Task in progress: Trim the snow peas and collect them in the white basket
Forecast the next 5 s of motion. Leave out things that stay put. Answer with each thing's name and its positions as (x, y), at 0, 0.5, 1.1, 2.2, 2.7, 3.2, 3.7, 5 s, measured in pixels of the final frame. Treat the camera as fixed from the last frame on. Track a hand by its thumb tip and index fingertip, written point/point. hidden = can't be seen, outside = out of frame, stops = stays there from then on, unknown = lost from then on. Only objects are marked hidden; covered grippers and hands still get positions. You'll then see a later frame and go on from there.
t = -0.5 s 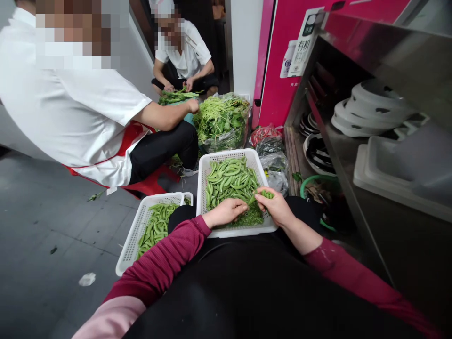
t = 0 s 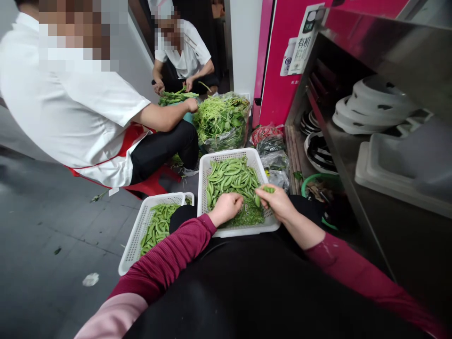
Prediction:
handful of green snow peas: (266, 191) (265, 201) (250, 213) (248, 221) (287, 196) (250, 207) stops
left hand: (240, 203)/(241, 207) (240, 212)/(239, 212) (241, 209)/(241, 216) (243, 226)/(238, 229) (230, 204)/(234, 199) (238, 209)/(238, 206) (240, 209)/(238, 210) (242, 212)/(240, 220)
right hand: (257, 190)/(261, 194) (253, 204)/(255, 201) (247, 213)/(245, 212) (252, 223)/(248, 222) (279, 185)/(280, 183) (249, 211)/(246, 207) (247, 213)/(245, 211) (244, 217)/(244, 214)

